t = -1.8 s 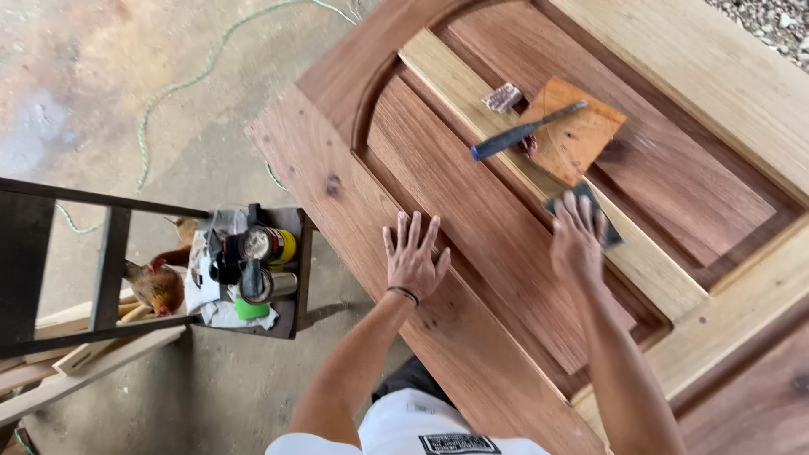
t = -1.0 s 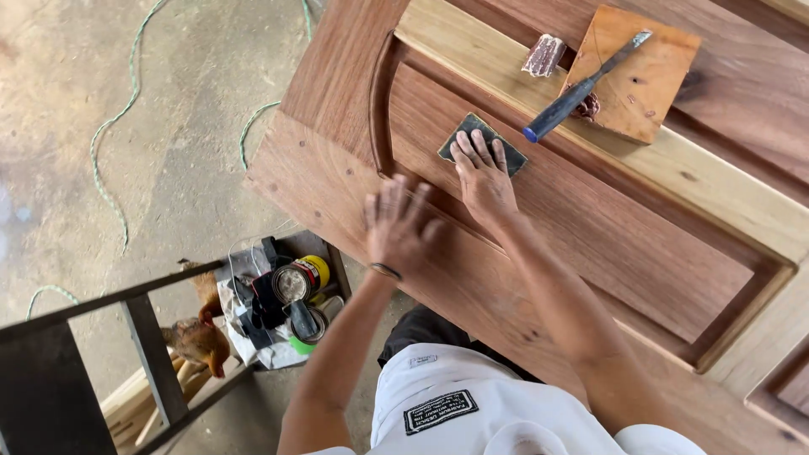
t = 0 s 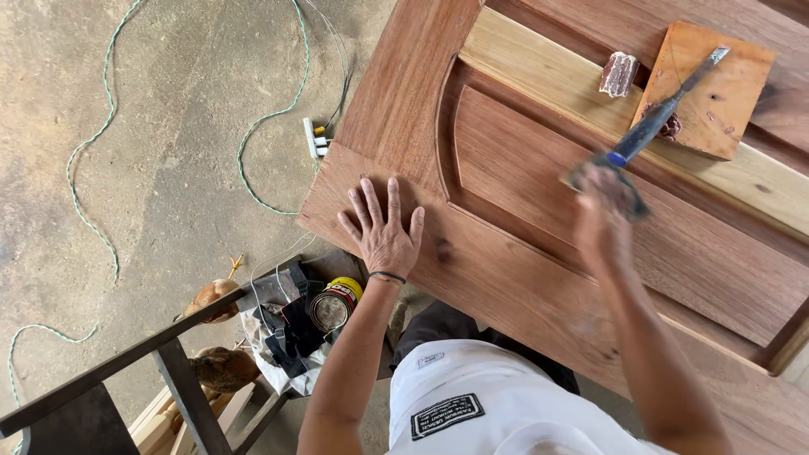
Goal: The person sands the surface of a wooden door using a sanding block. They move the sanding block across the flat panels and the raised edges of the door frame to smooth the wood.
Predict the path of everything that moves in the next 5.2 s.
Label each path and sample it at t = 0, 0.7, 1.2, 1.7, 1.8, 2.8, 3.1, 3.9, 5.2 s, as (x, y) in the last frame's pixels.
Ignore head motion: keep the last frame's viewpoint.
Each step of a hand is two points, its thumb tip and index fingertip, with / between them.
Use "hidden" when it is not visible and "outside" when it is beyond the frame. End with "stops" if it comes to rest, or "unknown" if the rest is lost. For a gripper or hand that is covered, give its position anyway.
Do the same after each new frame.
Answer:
dark sanding block: (607, 187) (564, 162) (524, 150) (493, 141) (520, 168) (483, 169) (625, 265) (542, 249) (605, 286)
left hand: (421, 212)/(391, 180) (418, 212)/(388, 180) (418, 214)/(388, 182) (416, 214)/(388, 182) (416, 214)/(388, 182) (419, 213)/(389, 182) (418, 209)/(390, 181) (417, 201)/(388, 178) (441, 235)/(390, 220)
right hand: (577, 194)/(576, 174) (548, 182)/(537, 160) (510, 170)/(495, 151) (482, 172)/(461, 151) (509, 195)/(490, 175) (460, 194)/(446, 177) (601, 284)/(586, 267) (523, 261)/(511, 244) (595, 297)/(583, 277)

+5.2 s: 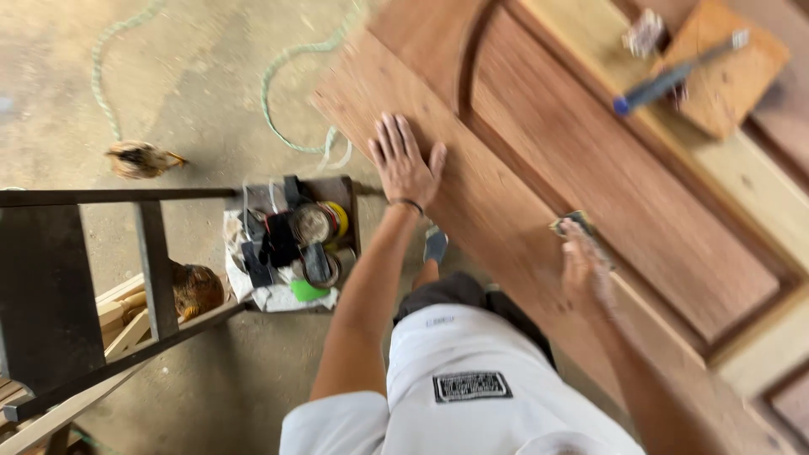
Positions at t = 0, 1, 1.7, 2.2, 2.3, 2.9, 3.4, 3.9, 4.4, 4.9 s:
dark sanding block: (582, 236) (469, 117) (470, 120) (471, 117) (483, 137) (482, 139) (470, 134) (473, 133) (510, 125) (495, 119)
left hand: (443, 146)/(401, 118) (423, 116)/(389, 80) (425, 116)/(391, 82) (428, 118)/(393, 80) (429, 121)/(393, 83) (429, 118)/(393, 81) (431, 120)/(394, 81) (430, 119)/(393, 81) (430, 120)/(394, 82) (425, 114)/(388, 79)
right hand: (570, 245)/(563, 225) (451, 115)/(450, 87) (460, 127)/(459, 108) (459, 121)/(453, 93) (479, 160)/(467, 132) (474, 159)/(470, 139) (454, 142)/(452, 121) (454, 146)/(454, 118) (492, 147)/(485, 122) (481, 136)/(471, 116)

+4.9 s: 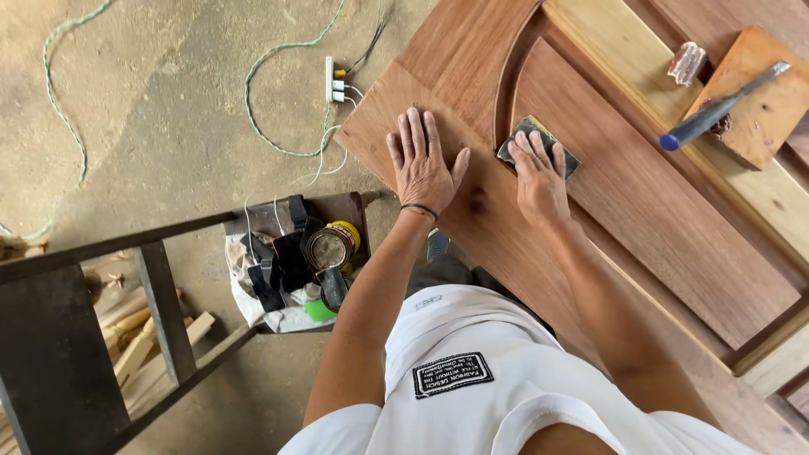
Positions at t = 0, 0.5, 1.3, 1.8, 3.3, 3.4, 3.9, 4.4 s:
dark sanding block: (538, 149) (566, 189) (536, 173) (702, 324) (746, 397) (711, 373) (433, 116) (510, 230)
left hand: (466, 149)/(426, 114) (467, 146)/(426, 113) (469, 148)/(427, 111) (477, 146)/(437, 116) (439, 155)/(400, 125) (416, 136)/(365, 116) (362, 144)/(324, 140) (348, 150)/(337, 142)
right hand: (523, 167)/(512, 146) (550, 207)/(537, 188) (519, 181)/(512, 160) (684, 326)/(681, 311) (725, 399)/(730, 378) (693, 377)/(703, 356) (411, 143)/(397, 123) (493, 261)/(482, 234)

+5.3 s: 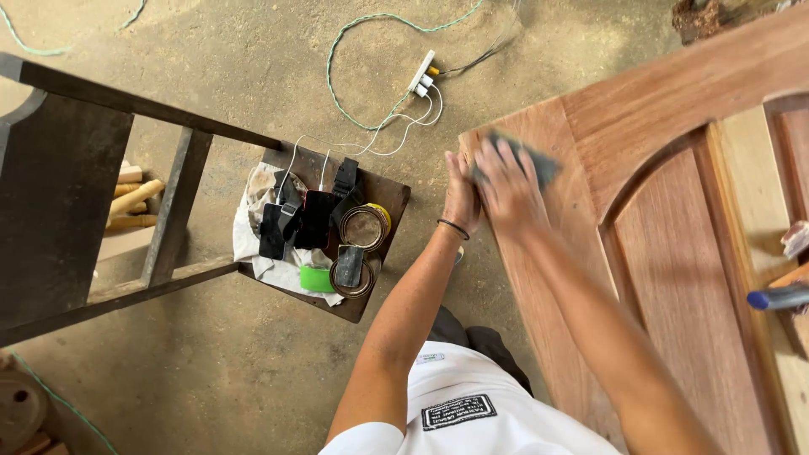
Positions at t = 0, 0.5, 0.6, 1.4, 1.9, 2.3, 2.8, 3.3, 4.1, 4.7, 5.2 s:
dark sanding block: (513, 162) (590, 343) (624, 434) outside outside outside outside outside outside outside outside
left hand: (446, 152)/(466, 145) (551, 230)/(527, 190) (584, 273)/(579, 237) (626, 378)/(637, 346) (630, 390)/(641, 359) (637, 392)/(646, 356) outside outside outside outside outside
right hand: (482, 179)/(475, 151) (545, 349)/(561, 322) (569, 425)/(603, 407) outside outside outside outside outside outside outside outside

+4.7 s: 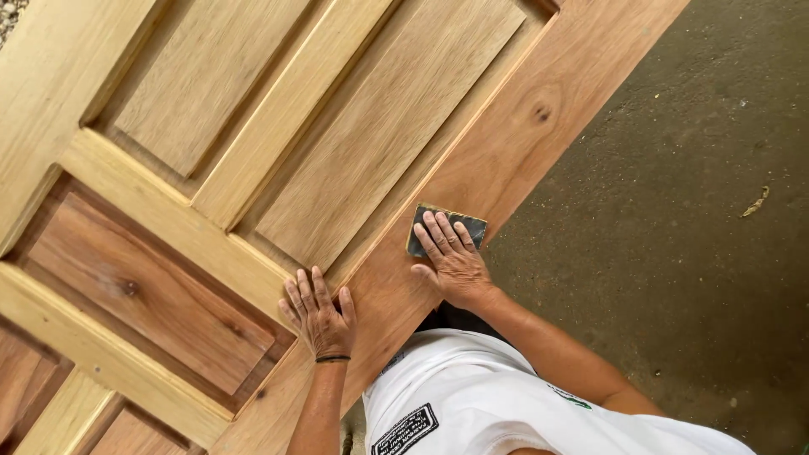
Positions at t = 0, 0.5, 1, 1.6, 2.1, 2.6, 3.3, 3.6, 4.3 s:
dark sanding block: (446, 233) (614, 4) (611, 14) outside outside (634, 44) outside outside outside
left hand: (344, 289)/(314, 269) (357, 262)/(329, 239) (434, 187)/(410, 160) (437, 182)/(411, 155) (434, 181)/(411, 155) (438, 182)/(412, 156) (437, 182)/(412, 156) (438, 179)/(413, 153) (451, 152)/(419, 131)
right hand: (414, 267)/(417, 227) outside (573, 26)/outside outside outside (611, 53)/(608, 30) (682, 2)/outside outside outside

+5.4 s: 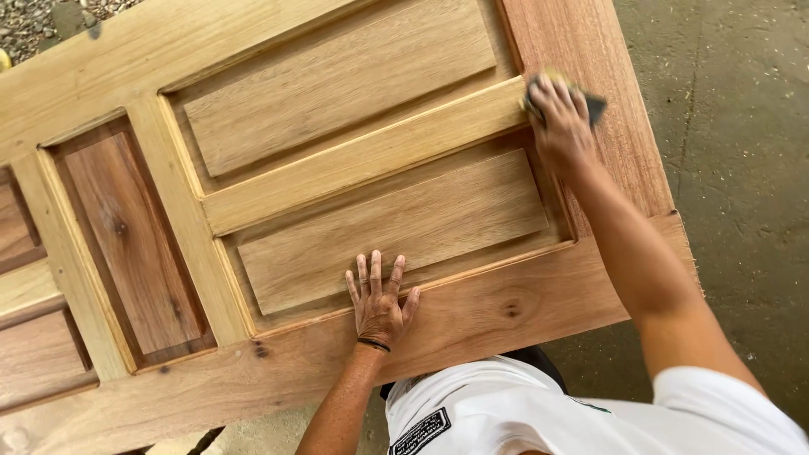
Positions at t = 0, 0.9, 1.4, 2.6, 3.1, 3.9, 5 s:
dark sanding block: (564, 101) (543, 48) (541, 36) (609, 161) outside (630, 135) (575, 85)
left hand: (418, 291)/(402, 259) (401, 208)/(357, 192) (392, 192)/(349, 175) (360, 148)/(329, 131) (361, 150)/(329, 133) (361, 150)/(330, 133) (355, 151)/(323, 135)
right hand: (525, 111)/(527, 88) (507, 69)/(508, 43) (507, 59)/(503, 29) (578, 179)/(575, 148) outside (596, 146)/(600, 119) (542, 104)/(539, 74)

